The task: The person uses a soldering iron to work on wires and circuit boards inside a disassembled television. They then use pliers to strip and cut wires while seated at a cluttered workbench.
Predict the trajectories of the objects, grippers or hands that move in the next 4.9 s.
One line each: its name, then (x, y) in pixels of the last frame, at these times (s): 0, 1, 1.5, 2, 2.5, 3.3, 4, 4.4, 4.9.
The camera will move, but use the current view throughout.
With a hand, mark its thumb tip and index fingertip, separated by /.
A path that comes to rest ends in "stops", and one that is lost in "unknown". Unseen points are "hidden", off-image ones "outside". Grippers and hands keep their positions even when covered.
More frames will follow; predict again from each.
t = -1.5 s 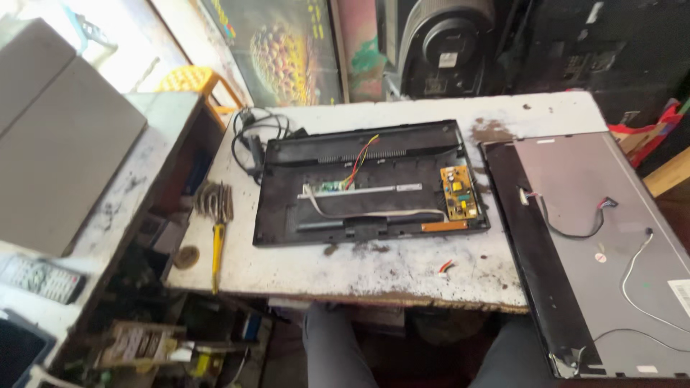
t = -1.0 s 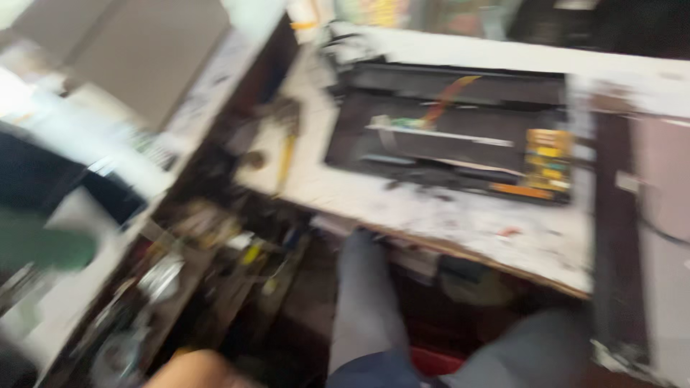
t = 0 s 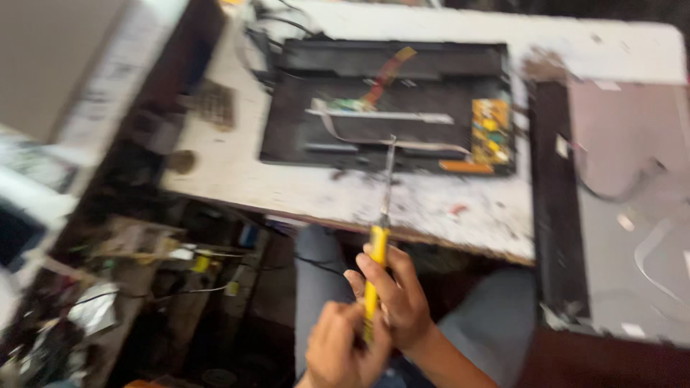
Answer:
yellow soldering iron: (378, 237) (568, 252) (526, 192) (523, 193) (526, 217) (540, 233) (530, 263) (503, 258) (499, 253)
small white connector with short wires: (458, 211) (468, 210) (482, 203) (466, 197) (482, 209) (471, 208) (448, 180) (439, 178) (439, 181)
left hand: (383, 308)/(367, 303) (455, 210)/(454, 209) (466, 206)/(464, 208) (451, 191)/(451, 192) (467, 211)/(455, 202) (463, 200)/(465, 194) (444, 181)/(446, 182) (437, 179)/(439, 183) (437, 184)/(440, 188)
right hand: (365, 282)/(372, 266) (564, 275)/(556, 261) (484, 217)/(512, 208) (482, 210)/(506, 209) (487, 215)/(499, 225) (503, 250)/(517, 239) (541, 266)/(536, 256) (515, 259)/(511, 252) (512, 254)/(507, 251)

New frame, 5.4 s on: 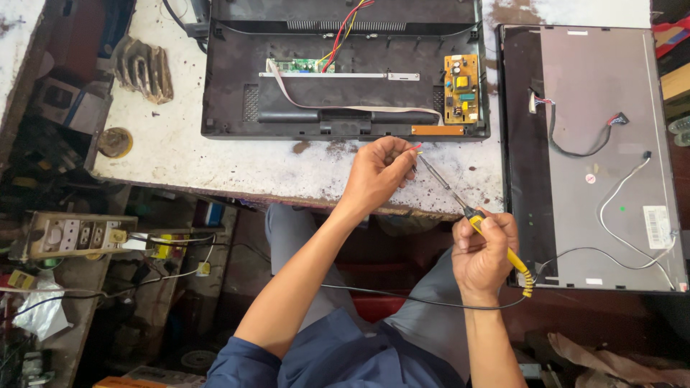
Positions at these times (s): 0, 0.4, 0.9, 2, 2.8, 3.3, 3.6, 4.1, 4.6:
yellow soldering iron: (477, 222) (478, 222) (480, 223) (500, 180) (550, 226) (491, 176) (493, 174) (496, 179) (521, 199)
small white connector with short wires: (415, 149) (415, 149) (416, 149) (456, 192) (433, 171) (452, 199) (455, 204) (448, 189) (437, 181)
left hand: (412, 152)/(415, 156) (412, 154)/(415, 156) (415, 153)/(417, 157) (437, 192)/(443, 185) (430, 170)/(428, 166) (446, 194)/(440, 194) (447, 201)/(445, 196) (442, 185)/(444, 183) (435, 179)/(438, 180)
right hand: (489, 220)/(483, 218) (491, 220)/(484, 220) (493, 222)/(486, 222) (469, 187)/(481, 185) (564, 250)/(548, 219) (464, 192)/(477, 192) (465, 188)/(482, 188) (464, 188)/(480, 192) (512, 226)/(523, 186)

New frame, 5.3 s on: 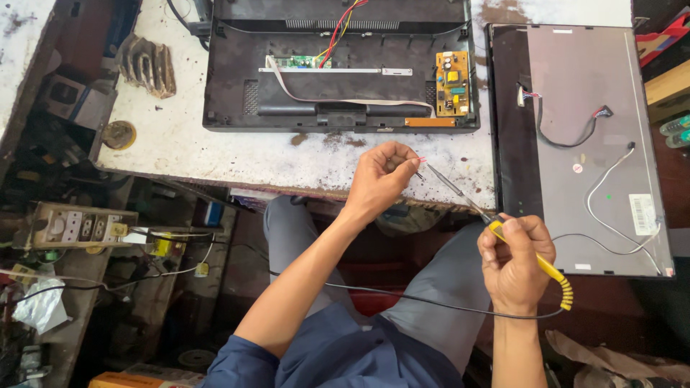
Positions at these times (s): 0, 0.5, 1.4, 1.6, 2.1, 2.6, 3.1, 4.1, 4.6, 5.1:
yellow soldering iron: (497, 228) (494, 223) (494, 223) (494, 223) (497, 197) (465, 167) (534, 180) (489, 216) stops
small white connector with short wires: (418, 163) (418, 164) (417, 163) (417, 163) (424, 171) (436, 180) (412, 157) stops
left hand: (416, 161)/(415, 164) (417, 162)/(417, 166) (417, 161)/(418, 165) (416, 160)/(418, 165) (425, 167)/(424, 171) (425, 180)/(429, 176) (413, 157)/(412, 159) stops
right hand: (512, 222)/(506, 226) (509, 217)/(502, 225) (510, 216)/(505, 229) (510, 216)/(505, 230) (505, 197)/(493, 184) (438, 181)/(449, 175) (517, 199)/(526, 184) (504, 211)/(497, 221) stops

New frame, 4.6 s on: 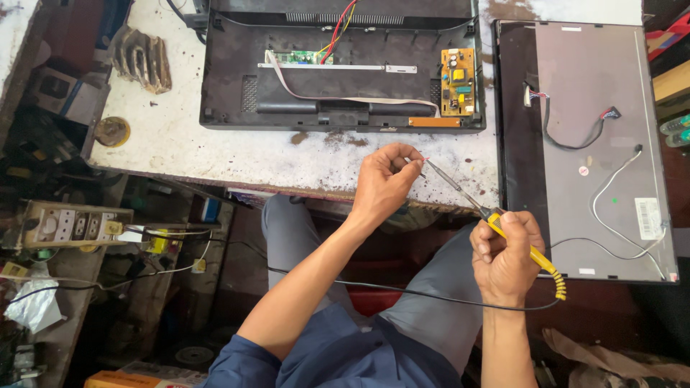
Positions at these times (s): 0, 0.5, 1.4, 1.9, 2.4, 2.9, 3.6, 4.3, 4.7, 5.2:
yellow soldering iron: (495, 220) (495, 220) (517, 194) (492, 165) (568, 165) (579, 198) (518, 189) (543, 188) (549, 196) (498, 146)
small white connector with short wires: (416, 161) (415, 161) (428, 172) (449, 185) (429, 157) (442, 163) (452, 161) (452, 161) hidden hidden
black TV back casing with circuit boards: (342, 56) (342, 56) (342, 56) (342, 56) (342, 56) (342, 56) (342, 56) (351, 70) (345, 86) (337, 93)
left hand: (418, 163)/(420, 163) (418, 163)/(420, 163) (428, 169)/(428, 169) (435, 187)/(439, 182) (426, 153)/(423, 154) (446, 155)/(441, 157) (420, 140)/(424, 122) (383, 148)/(369, 151) (383, 163)/(371, 160) (352, 46)/(346, 28)
right hand: (510, 215)/(505, 227) (509, 214)/(504, 226) (517, 193)/(507, 177) (453, 180)/(469, 175) (527, 157)/(537, 170) (576, 226)/(576, 175) (533, 176)/(528, 203) (573, 185)/(548, 188) (574, 197)/(554, 206) (517, 148)/(504, 145)

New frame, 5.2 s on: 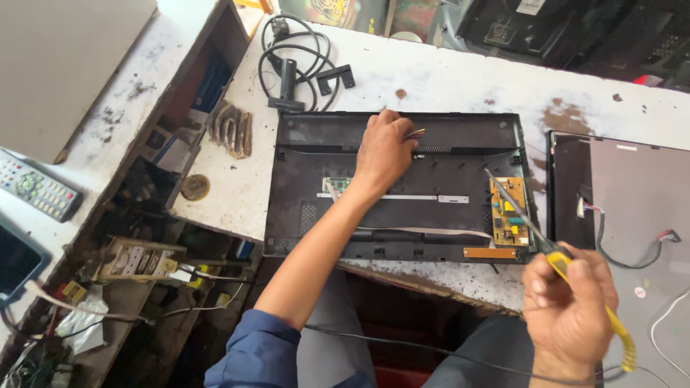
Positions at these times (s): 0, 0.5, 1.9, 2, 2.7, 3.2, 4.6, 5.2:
yellow soldering iron: (558, 261) (517, 207) (511, 222) (512, 222) (531, 234) (523, 226) (520, 225) (497, 157)
red, yellow and black wire bundle: (410, 135) (422, 143) (437, 165) (443, 171) (439, 177) (444, 163) (446, 166) (457, 169)
left hand: (413, 142)/(410, 127) (429, 147)/(430, 138) (433, 145)/(435, 144) (439, 152)/(437, 150) (441, 153)/(442, 151) (448, 158)/(448, 158) (448, 162)/(450, 162) (450, 171)/(451, 167)
right hand: (581, 268)/(565, 261) (535, 203)/(524, 201) (529, 222)/(521, 224) (530, 220)/(523, 225) (552, 232)/(539, 239) (541, 223)/(533, 231) (536, 222)/(533, 232) (465, 173)/(473, 163)

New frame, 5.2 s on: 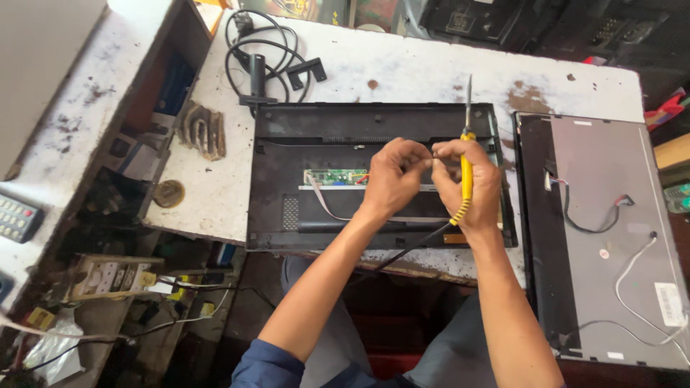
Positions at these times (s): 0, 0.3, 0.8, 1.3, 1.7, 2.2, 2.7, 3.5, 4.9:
yellow soldering iron: (467, 143) (462, 142) (579, 232) (523, 222) (493, 216) (492, 213) (483, 215) (426, 206) (428, 231)
red, yellow and black wire bundle: (429, 160) (391, 151) (399, 152) (410, 153) (408, 149) (407, 146) (404, 148) (398, 150) (396, 149)
left hand: (424, 161)/(424, 157) (432, 166)/(427, 160) (403, 143)/(402, 137) (417, 152)/(415, 148) (403, 140)/(402, 145) (405, 139)/(406, 141) (398, 140)/(399, 142) (387, 135)/(389, 135) (381, 132)/(381, 132)
right hand: (438, 162)/(444, 152) (433, 158)/(442, 156) (546, 236)/(532, 241) (572, 256)/(542, 200) (505, 217)/(505, 208) (486, 230)/(472, 202) (481, 232)/(467, 223) (407, 232)/(416, 225) (429, 254)/(420, 247)

